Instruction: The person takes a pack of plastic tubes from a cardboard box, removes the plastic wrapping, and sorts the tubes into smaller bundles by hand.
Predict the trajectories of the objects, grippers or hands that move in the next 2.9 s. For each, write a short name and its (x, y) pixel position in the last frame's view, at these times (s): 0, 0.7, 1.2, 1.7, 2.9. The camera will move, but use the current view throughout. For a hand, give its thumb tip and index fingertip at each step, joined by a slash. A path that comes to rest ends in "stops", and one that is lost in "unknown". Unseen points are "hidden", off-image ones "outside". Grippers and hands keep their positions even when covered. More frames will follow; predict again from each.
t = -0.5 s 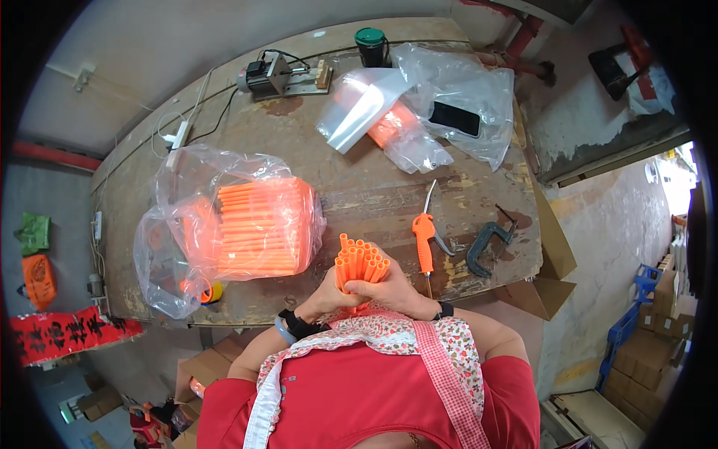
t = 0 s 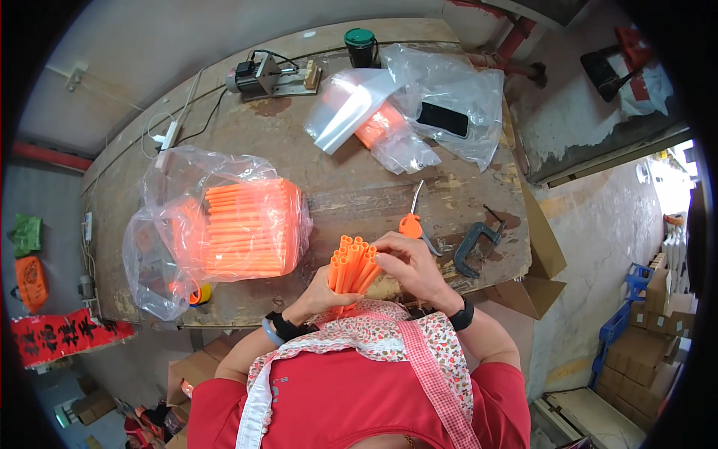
bundle of orange plastic tubes: (352, 269) (370, 285) (370, 284) (346, 281) (344, 254)
left hand: (359, 298)/(361, 273) (366, 317)/(372, 280) (368, 313)/(368, 278) (354, 291)/(347, 267) (351, 264)/(341, 248)
right hand: (374, 262)/(370, 252) (398, 267)/(385, 263) (400, 266)/(389, 263) (376, 278)/(361, 267) (363, 246)/(352, 242)

